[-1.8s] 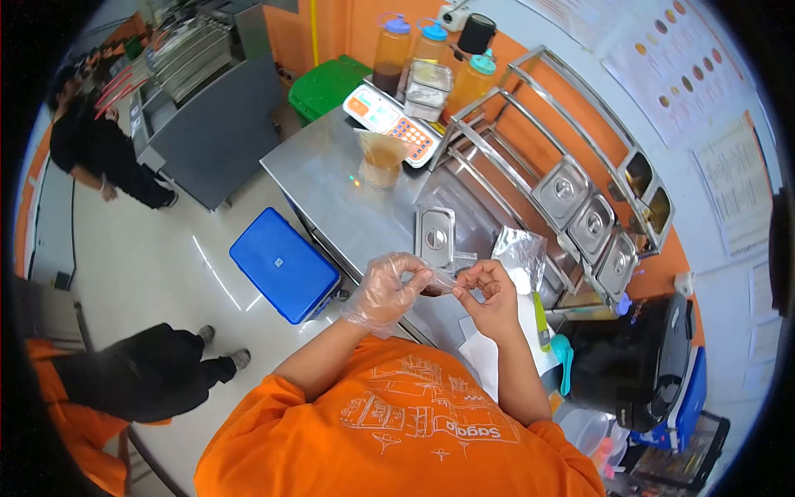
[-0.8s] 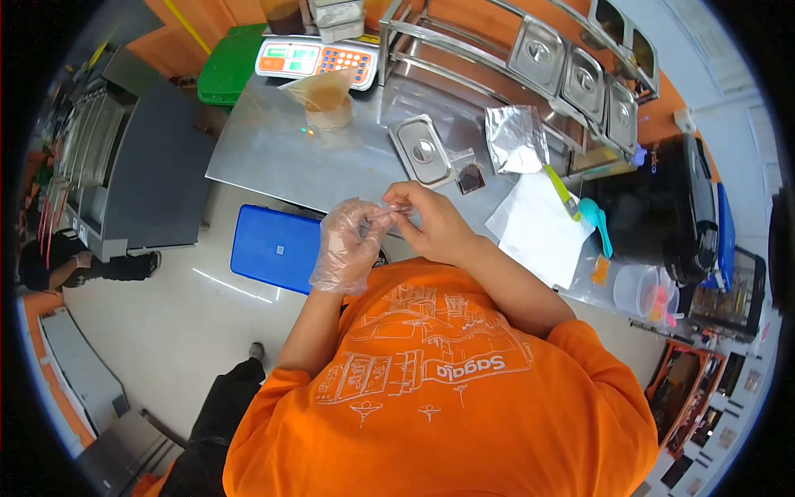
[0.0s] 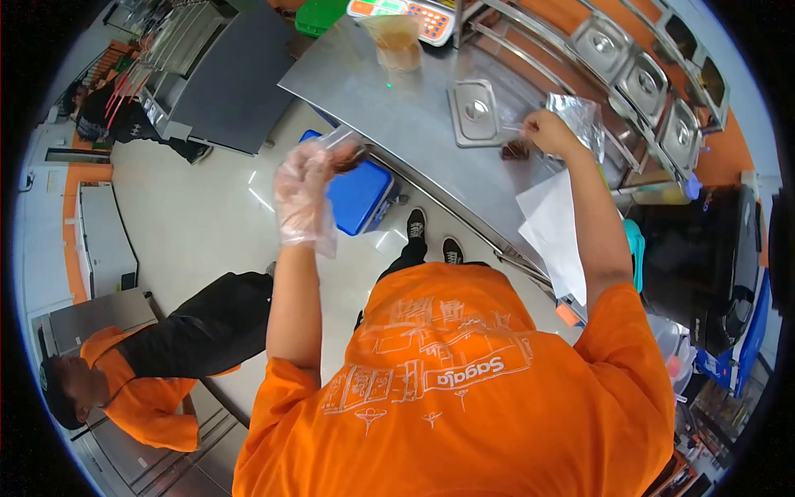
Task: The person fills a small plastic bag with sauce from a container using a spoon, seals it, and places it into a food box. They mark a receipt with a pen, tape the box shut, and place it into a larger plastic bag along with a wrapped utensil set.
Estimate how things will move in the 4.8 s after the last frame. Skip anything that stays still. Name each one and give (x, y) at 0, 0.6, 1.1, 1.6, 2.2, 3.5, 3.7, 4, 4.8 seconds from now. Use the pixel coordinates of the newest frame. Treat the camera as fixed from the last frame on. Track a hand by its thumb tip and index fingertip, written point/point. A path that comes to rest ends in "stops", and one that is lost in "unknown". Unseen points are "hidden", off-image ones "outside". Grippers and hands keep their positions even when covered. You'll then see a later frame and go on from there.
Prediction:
small plastic bag of dark sauce: (347, 152) (530, 398) outside outside outside (686, 465) stops
small plastic bag of dark sauce: (514, 144) (536, 435) outside outside outside (687, 467) stops
left hand: (326, 152)/(325, 148) (527, 402)/(526, 387) outside/(555, 495) outside outside (686, 465)/(685, 465) stops
right hand: (527, 139)/(531, 137) (548, 428)/(546, 422) outside outside outside (684, 468)/(688, 465) (687, 465)/(689, 462) (692, 459)/(695, 455) (698, 446)/(704, 442)

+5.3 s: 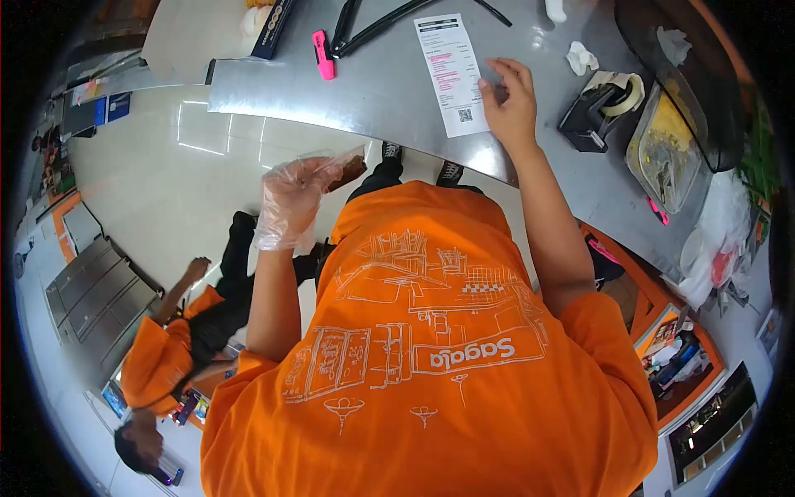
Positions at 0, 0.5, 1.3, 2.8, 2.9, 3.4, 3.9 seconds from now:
small plastic bag of dark sauce: (345, 168) (354, 153) (351, 159) (344, 146) (340, 137) (180, 90) (163, 36)
small plastic bag of dark sauce: (353, 165) (361, 149) (358, 155) (352, 141) (350, 132) (205, 46) (236, 35)
left hand: (331, 169)/(332, 161) (343, 151)/(341, 143) (341, 162)/(336, 150) (334, 145)/(331, 139) (325, 137)/(322, 132) (158, 95)/(163, 92) (146, 37)/(144, 27)
right hand: (487, 79)/(491, 60) (481, 87)/(484, 69) (480, 90)/(480, 74) (450, 133)/(459, 93) (366, 135)/(369, 99) (213, 39)/(221, 35) (235, 38)/(246, 18)

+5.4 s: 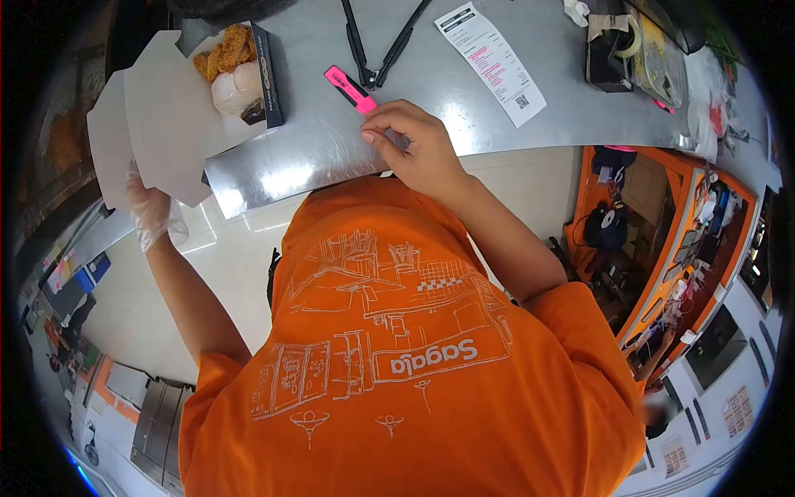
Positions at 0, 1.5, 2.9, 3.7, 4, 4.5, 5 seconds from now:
printed paper receipt: (491, 63) (512, 51) (523, 55) (515, 49) stops
orange and blue cardboard food box: (236, 82) (236, 82) (236, 82) (236, 82) (236, 82) (236, 82) (215, 98)
left hand: (163, 160)/(155, 149) (474, 37)/(438, 21) (537, 91)/(520, 39) (294, 143)/(303, 105) (234, 148)/(242, 120) (270, 87)/(265, 40) (130, 182)/(94, 177)
right hand: (370, 136)/(371, 129) (598, 139)/(592, 142) (599, 138)/(623, 129) (472, 168)/(483, 138) (326, 218)/(324, 194) (229, 106)/(237, 86) unknown

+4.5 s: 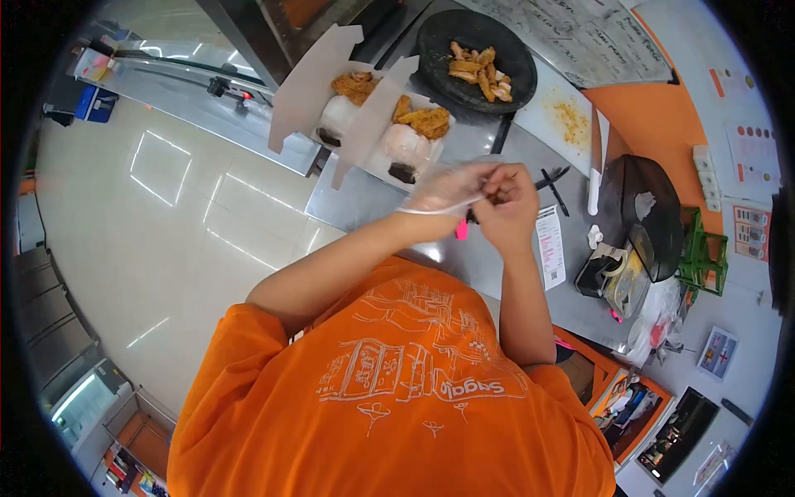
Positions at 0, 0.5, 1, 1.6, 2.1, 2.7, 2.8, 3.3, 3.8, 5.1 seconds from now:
black pen: (555, 193) (555, 193) (555, 193) (556, 190) (567, 302) (579, 251) (577, 244) (572, 246) (568, 252) (566, 251)
left hand: (488, 195)/(504, 173) (365, 129)/(347, 84) (418, 218)/(435, 178) (512, 259)/(538, 229) (550, 309)/(538, 305) (552, 258)/(551, 228) (549, 258)/(549, 228) (549, 255)/(557, 223) (549, 255)/(555, 225) (548, 259)/(551, 227)
right hand: (474, 184)/(491, 185) (496, 9)/(504, 5) (414, 136)/(421, 113) (564, 205)/(566, 198) (569, 285)/(559, 302) (564, 247)/(567, 241) (564, 241)/(567, 234) (557, 242)/(562, 242) (552, 250)/(559, 249) (550, 251)/(557, 250)

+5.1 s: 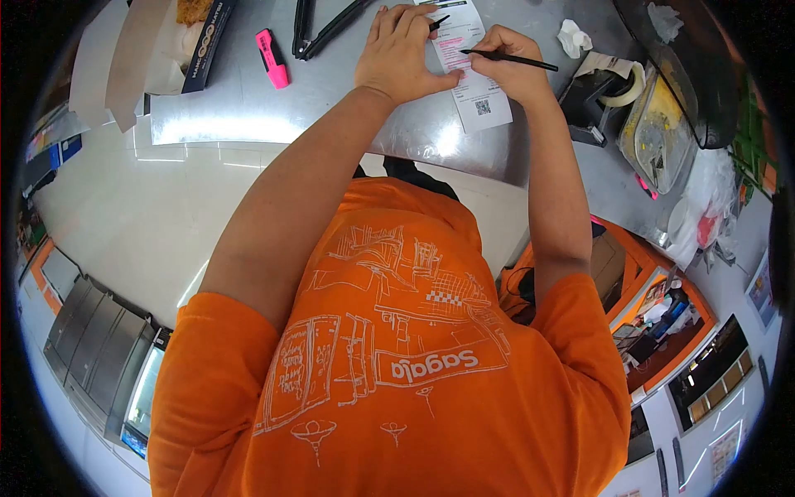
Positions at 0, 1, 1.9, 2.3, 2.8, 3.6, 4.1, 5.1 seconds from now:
black pen: (509, 58) (520, 60) (524, 77) (524, 76) (523, 61) (523, 76) (532, 81) (532, 83)
right hand: (471, 61)/(483, 57) (479, 59)/(491, 55) (484, 70)/(496, 68) (485, 66)/(496, 66) (484, 52)/(496, 49) (484, 70)/(496, 68) (493, 71)/(505, 71) (494, 75)/(504, 73)

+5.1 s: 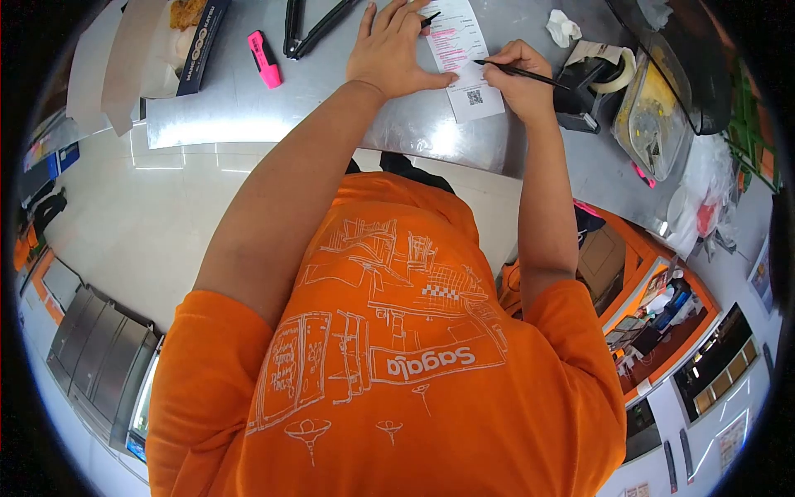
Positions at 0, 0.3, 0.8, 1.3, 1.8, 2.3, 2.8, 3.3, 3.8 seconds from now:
orange and blue cardboard food box: (183, 46) (183, 46) (183, 46) (183, 46) (183, 46) (183, 46) (179, 41) (199, 64) (202, 61)
black pen: (523, 73) (522, 78) (523, 84) (502, 81) (492, 67) (368, 122) outside outside outside
black pen cap: (430, 20) (429, 21) (430, 21) (407, 69) (407, 61) hidden hidden hidden hidden
left hand: (450, 73)/outside (451, 75)/outside (448, 76)/outside (439, 118)/(409, 65) (431, 126)/(405, 56) (389, 184)/(390, 121) (154, 82)/(136, 72) (176, 136)/(144, 112) (141, 113)/(146, 102)
right hand: (484, 66)/(494, 64) (485, 75)/(494, 71) (488, 74)/(499, 73) (472, 51)/(457, 60) (503, 56)/(451, 60) (324, 116)/(319, 123) outside (180, 56)/(185, 12) (149, 61)/(184, 40)

